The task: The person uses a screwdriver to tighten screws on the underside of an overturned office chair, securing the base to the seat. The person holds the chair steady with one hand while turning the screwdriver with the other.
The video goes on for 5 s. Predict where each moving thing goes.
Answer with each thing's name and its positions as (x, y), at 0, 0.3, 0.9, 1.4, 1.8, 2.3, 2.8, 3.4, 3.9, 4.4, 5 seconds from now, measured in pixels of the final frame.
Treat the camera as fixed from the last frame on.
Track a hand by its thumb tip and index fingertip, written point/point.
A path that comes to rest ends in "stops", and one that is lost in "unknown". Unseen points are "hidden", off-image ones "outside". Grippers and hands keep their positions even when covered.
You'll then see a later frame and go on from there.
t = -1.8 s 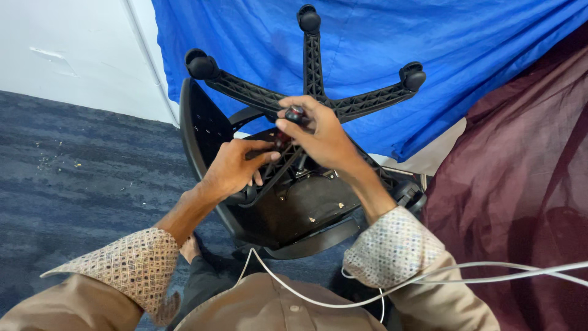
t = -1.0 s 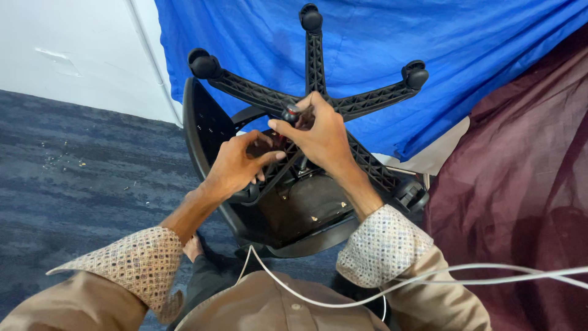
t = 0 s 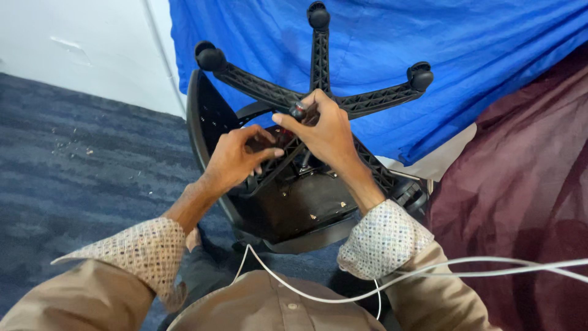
left hand: (281, 154)/(271, 145) (278, 149)/(275, 141) (284, 154)/(274, 139) (284, 154)/(276, 137) (282, 150)/(280, 141) (283, 153)/(276, 135) (283, 150)/(276, 133) (285, 152)/(276, 141) (286, 153)/(273, 138) (286, 154)/(276, 139) (285, 152)/(280, 145)
right hand: (281, 119)/(304, 114) (289, 118)/(290, 100) (282, 119)/(293, 108) (274, 116)/(287, 100) (280, 117)/(282, 101) (282, 117)/(286, 101) (283, 119)/(286, 99) (275, 122)/(292, 102) (275, 119)/(289, 96) (278, 117)/(294, 101) (280, 123)/(300, 109)

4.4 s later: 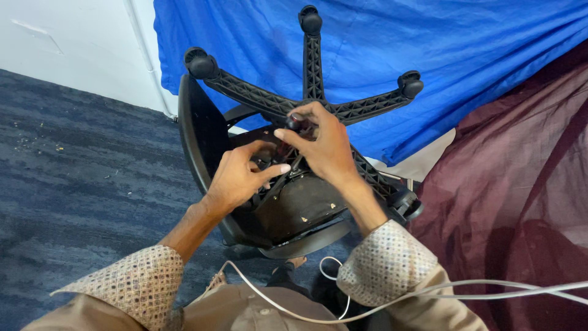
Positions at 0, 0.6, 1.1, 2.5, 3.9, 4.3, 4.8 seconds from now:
red and black screwdriver: (282, 147) (279, 147) (279, 147) (284, 147) (284, 145) (289, 149) (296, 137)
left hand: (284, 168)/(274, 152) (284, 166)/(277, 157) (283, 169)/(273, 158) (282, 169)/(271, 153) (279, 160)/(277, 153) (286, 187)/(272, 150) (237, 179)/(233, 156)
right hand: (277, 132)/(292, 115) (278, 136)/(297, 122) (277, 138)/(297, 121) (278, 132)/(294, 119) (280, 136)/(283, 115) (280, 135)/(301, 125) (297, 116)/(312, 100)

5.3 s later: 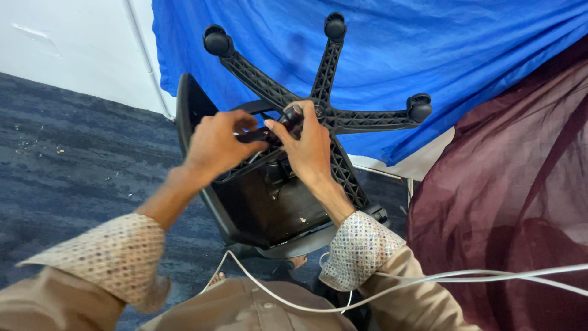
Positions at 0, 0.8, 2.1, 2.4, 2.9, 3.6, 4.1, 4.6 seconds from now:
left hand: (263, 145)/(252, 126) (268, 153)/(265, 144) (275, 153)/(273, 139) (269, 157)/(266, 141) (271, 155)/(269, 143) (269, 143)/(270, 139) (269, 139)/(270, 142) (273, 141)/(278, 137)
right hand: (266, 122)/(288, 113) (266, 117)/(278, 107) (273, 123)/(269, 103) (265, 117)/(283, 128) (269, 117)/(280, 124) (272, 126)/(280, 115) (271, 123)/(292, 128) (276, 129)/(280, 120)

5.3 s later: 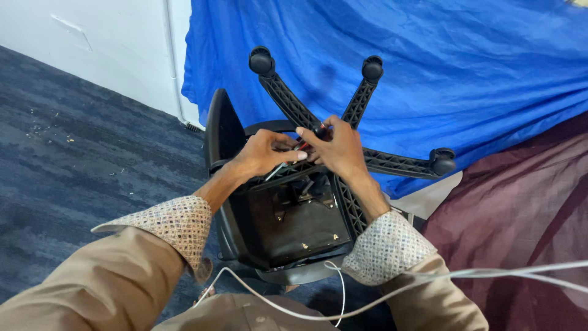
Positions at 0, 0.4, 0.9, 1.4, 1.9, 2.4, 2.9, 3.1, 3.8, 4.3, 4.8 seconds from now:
left hand: (302, 157)/(294, 147) (303, 154)/(301, 145) (299, 141)/(301, 147) (297, 141)/(301, 140) (297, 141)/(299, 150) (297, 141)/(299, 146) (297, 141)/(297, 145) (302, 148)/(296, 140) stops
right hand: (304, 133)/(321, 139) (308, 134)/(310, 120) (305, 129)/(308, 115) (302, 128)/(302, 112) (298, 124)/(304, 114) (301, 118)/(305, 109) (303, 117)/(306, 109) (298, 124)/(311, 120) (297, 119)/(319, 125) (298, 122)/(317, 126) (293, 122)/(310, 123)

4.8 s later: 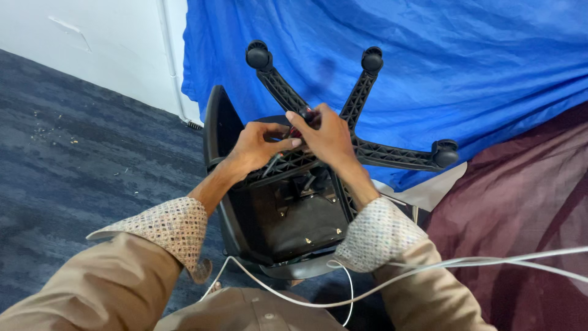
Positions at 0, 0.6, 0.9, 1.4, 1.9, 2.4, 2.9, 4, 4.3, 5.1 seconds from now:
left hand: (297, 145)/(290, 137) (295, 138)/(294, 136) (298, 141)/(294, 135) (298, 145)/(291, 133) (298, 144)/(293, 133) (296, 144)/(289, 136) (298, 145)/(292, 134) (295, 140)/(292, 133) (293, 132)/(296, 130) (294, 142)/(293, 136)
right hand: (290, 117)/(308, 118) (295, 111)/(305, 104) (294, 116)/(312, 118) (292, 119)/(315, 120) (293, 119)/(312, 121) (290, 120)/(313, 119) (290, 121)/(310, 119) (290, 117)/(311, 123) (299, 117)/(301, 101) (289, 113)/(314, 119)

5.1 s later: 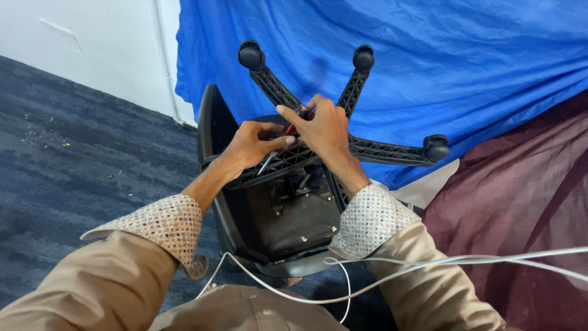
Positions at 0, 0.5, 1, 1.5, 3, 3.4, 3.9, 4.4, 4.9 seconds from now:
red and black screwdriver: (288, 132) (285, 130) (282, 128) (287, 130) (320, 115) (307, 132) (301, 137) stops
left hand: (290, 141)/(289, 136) (288, 137)/(287, 131) (290, 135)/(285, 131) (292, 139)/(286, 130) (276, 135)/(273, 129) (259, 168)/(258, 166) (296, 146)/(292, 133) (296, 148)/(292, 138) (298, 151)/(293, 138)
right hand: (285, 113)/(309, 119) (288, 113)/(312, 111) (283, 114)/(305, 109) (285, 115)/(308, 111) (334, 87)/(345, 93) (318, 107)/(329, 111) (306, 122)/(310, 118) (303, 123)/(311, 131) (302, 124)/(318, 135)

